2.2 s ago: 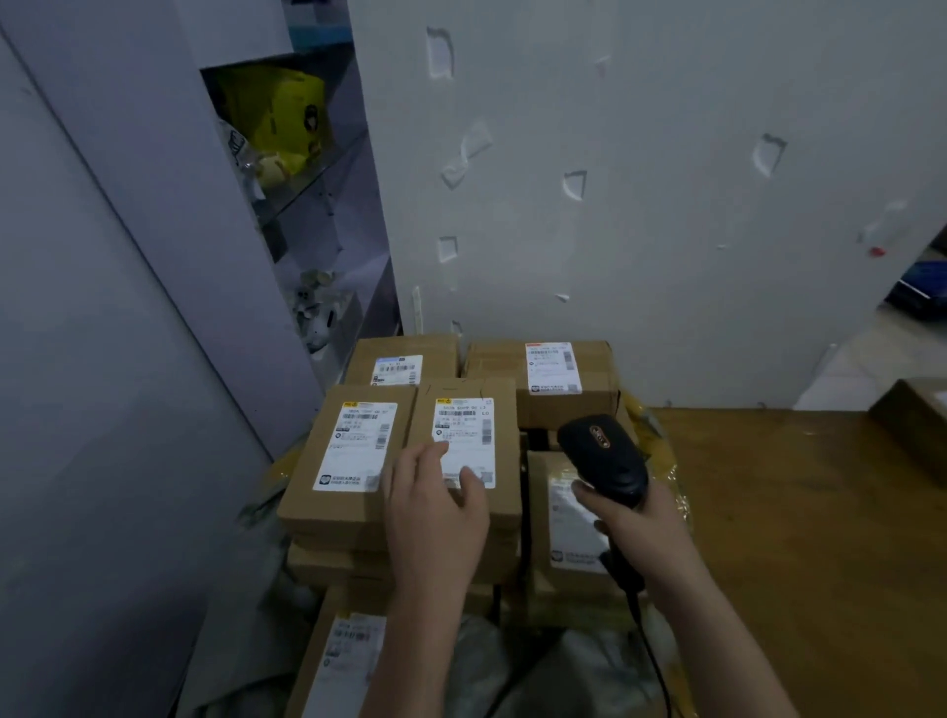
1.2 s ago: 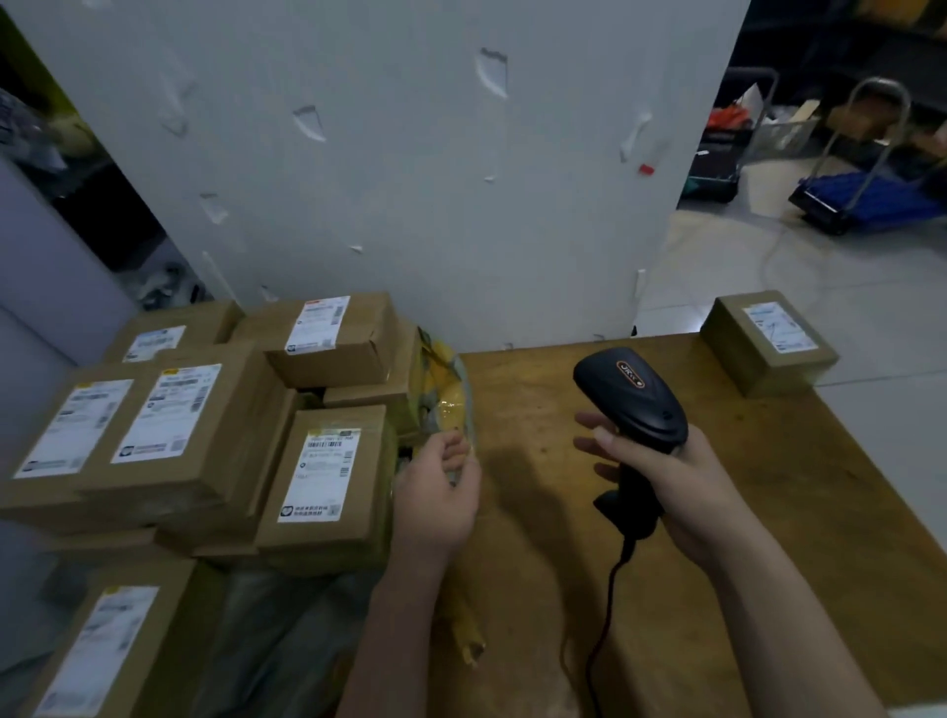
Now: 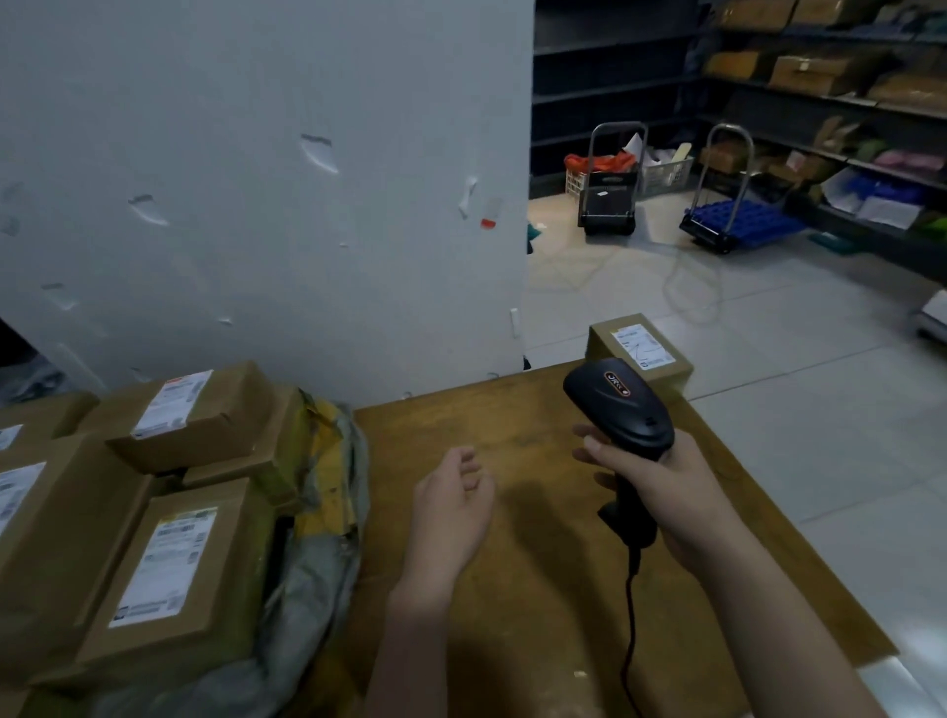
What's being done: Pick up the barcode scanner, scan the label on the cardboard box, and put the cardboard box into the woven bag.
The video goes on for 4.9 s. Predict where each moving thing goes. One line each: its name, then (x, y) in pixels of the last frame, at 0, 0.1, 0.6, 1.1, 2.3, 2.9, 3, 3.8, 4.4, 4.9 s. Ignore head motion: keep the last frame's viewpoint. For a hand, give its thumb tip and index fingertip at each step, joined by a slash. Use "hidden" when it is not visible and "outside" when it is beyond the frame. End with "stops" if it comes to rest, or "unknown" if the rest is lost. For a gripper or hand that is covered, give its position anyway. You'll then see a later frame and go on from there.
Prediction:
black barcode scanner: (627, 440) (686, 439) (818, 400) (788, 370) (850, 321) (837, 323) (825, 325) (731, 321) (721, 327) (720, 321)
left hand: (484, 464)/(474, 441) (538, 461)/(521, 438) (644, 440)/(617, 418) (629, 402)/(602, 384) (686, 356)/(655, 343) (666, 357)/(638, 360) (664, 354)/(630, 350) (675, 384)/(657, 377) (678, 382)/(636, 380) (670, 383)/(635, 378)
right hand: (584, 443)/(581, 425) (644, 443)/(639, 422) (776, 406)/(767, 391) (749, 371)/(748, 363) (820, 330)/(820, 322) (803, 328)/(804, 322) (792, 332)/(799, 330) (707, 322)/(705, 326) (703, 333)/(703, 340) (696, 326)/(700, 324)

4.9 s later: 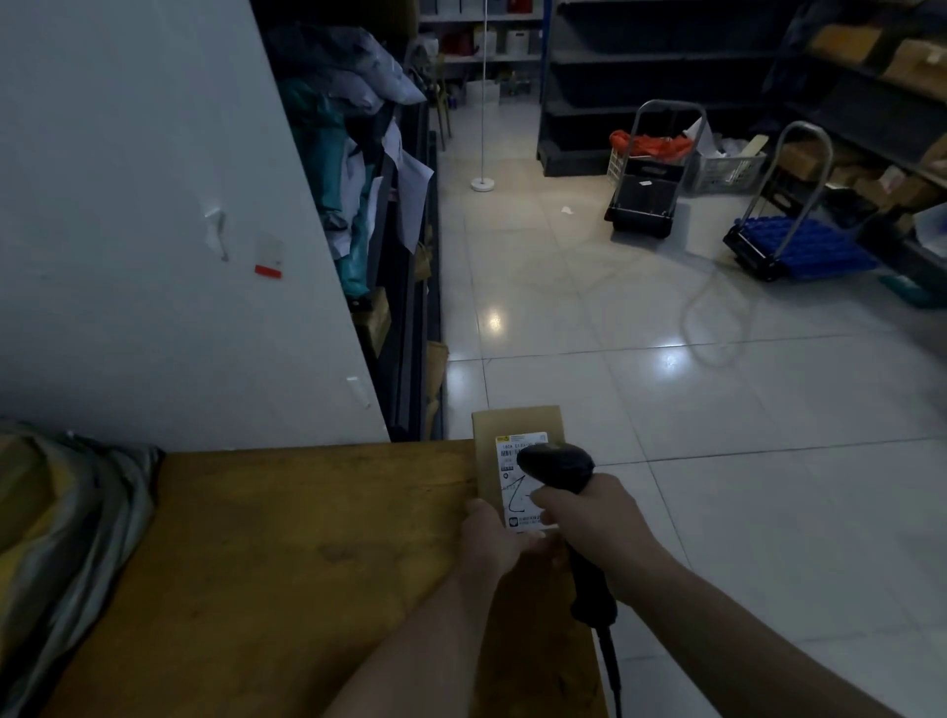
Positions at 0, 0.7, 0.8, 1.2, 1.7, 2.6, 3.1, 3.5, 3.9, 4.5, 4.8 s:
black barcode scanner: (574, 506) (589, 497) (586, 502) (597, 526) (635, 565) outside outside outside hidden hidden hidden
cardboard box with pen-marked label: (521, 472) (522, 472) (521, 470) (522, 491) (523, 490) (319, 610) outside outside outside outside outside
left hand: (528, 536)/(490, 511) (533, 519)/(475, 487) (534, 515)/(490, 488) (505, 503)/(490, 502) (484, 532)/(473, 516) (146, 712)/(206, 656) outside outside unknown
right hand: (534, 504)/(542, 502) (562, 510)/(566, 506) (555, 514)/(557, 506) (557, 527)/(562, 522) (576, 568)/(592, 544) outside outside unknown

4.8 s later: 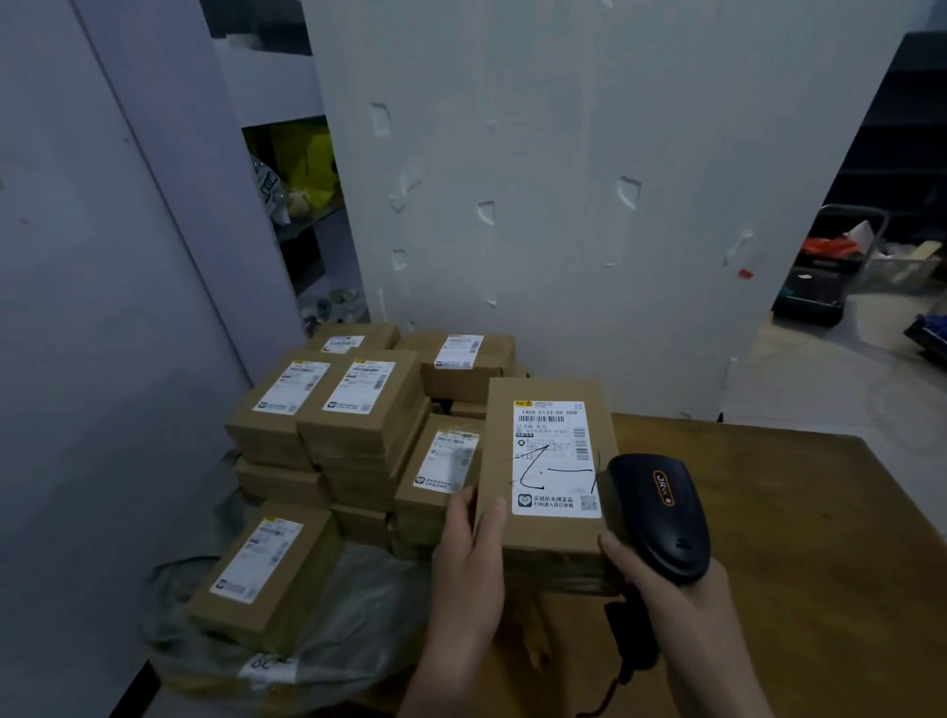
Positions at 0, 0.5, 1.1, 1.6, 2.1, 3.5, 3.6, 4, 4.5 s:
black barcode scanner: (654, 540) (608, 508) (501, 426) (480, 421) (476, 427) (461, 424) (458, 427) (505, 452) (655, 519)
cardboard box with pen-marked label: (550, 477) (518, 460) (450, 407) (441, 404) stops
left hand: (496, 495)/(502, 483) (467, 461)/(478, 455) (400, 403)/(414, 406) (396, 396)/(401, 398) (406, 410)/(408, 386) (361, 392)/(366, 372) (365, 401)/(372, 381) (381, 412)/(385, 390) (496, 472)/(473, 422)
right hand: (598, 542)/(610, 519) (555, 509)/(567, 486) (464, 427)/(478, 418) (448, 419)/(465, 415) (446, 427)/(464, 422) (439, 430)/(443, 423) (436, 432)/(441, 424) (476, 444)/(494, 438) (613, 511)/(633, 499)

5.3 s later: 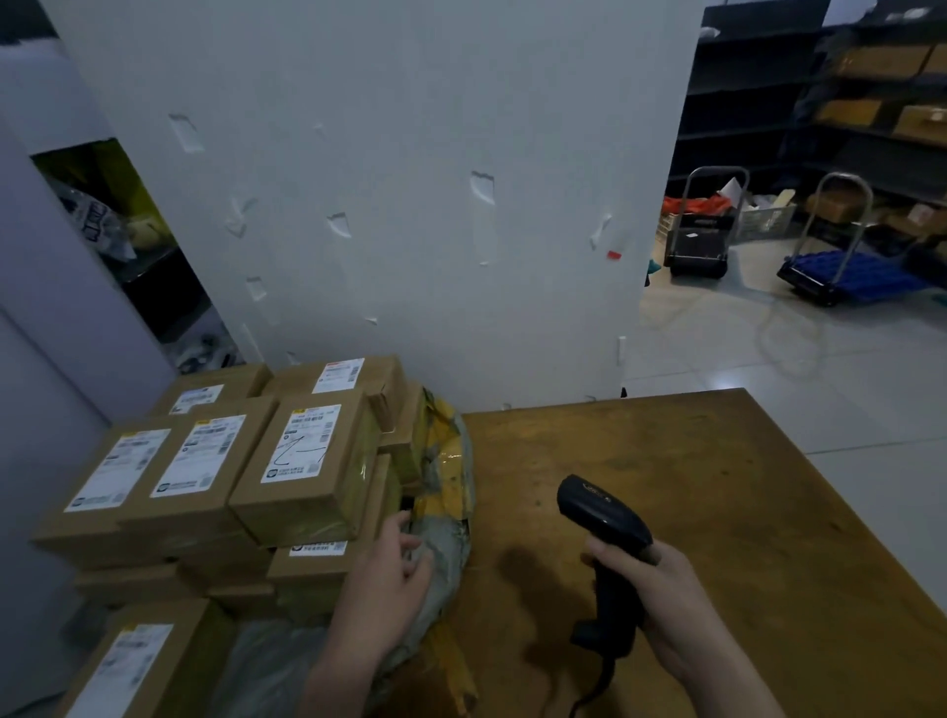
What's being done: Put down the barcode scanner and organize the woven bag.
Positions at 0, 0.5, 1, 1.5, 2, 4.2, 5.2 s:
black barcode scanner: (613, 548) (595, 616) (622, 651) (554, 667) (542, 644) stops
cardboard box with white label: (136, 668) (136, 668) (136, 668) (136, 668) (136, 668) (136, 668) outside
gray-green woven bag with yellow tape: (289, 654) (289, 654) (289, 654) (289, 654) (289, 654) (182, 672) outside
left hand: (430, 542)/(408, 498) (428, 593)/(417, 562) (436, 648)/(421, 612) (402, 693)/(396, 656) (233, 709)/(249, 671) outside outside
right hand: (582, 551)/(585, 544) (572, 595)/(585, 611) (602, 637)/(624, 654) (542, 654)/(570, 670) (581, 613)/(600, 660) unknown

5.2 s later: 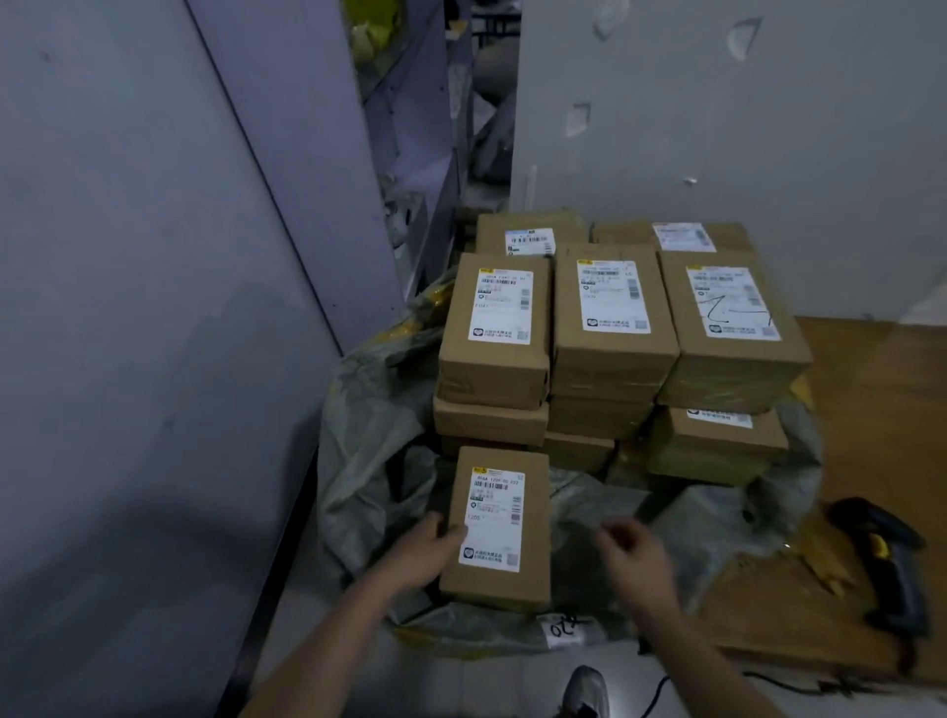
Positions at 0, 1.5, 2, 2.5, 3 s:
cardboard box with white label: (497, 526) (456, 310) (572, 224) (546, 217) (514, 222)
left hand: (472, 530)/(460, 536) (396, 303)/(394, 310) (554, 185)/(536, 216) (511, 196)/(516, 226) (476, 198)/(488, 222)
right hand: (599, 537)/(599, 532) (533, 311)/(533, 289) (647, 187)/(626, 185) (603, 185)/(601, 179) (564, 193)/(562, 184)

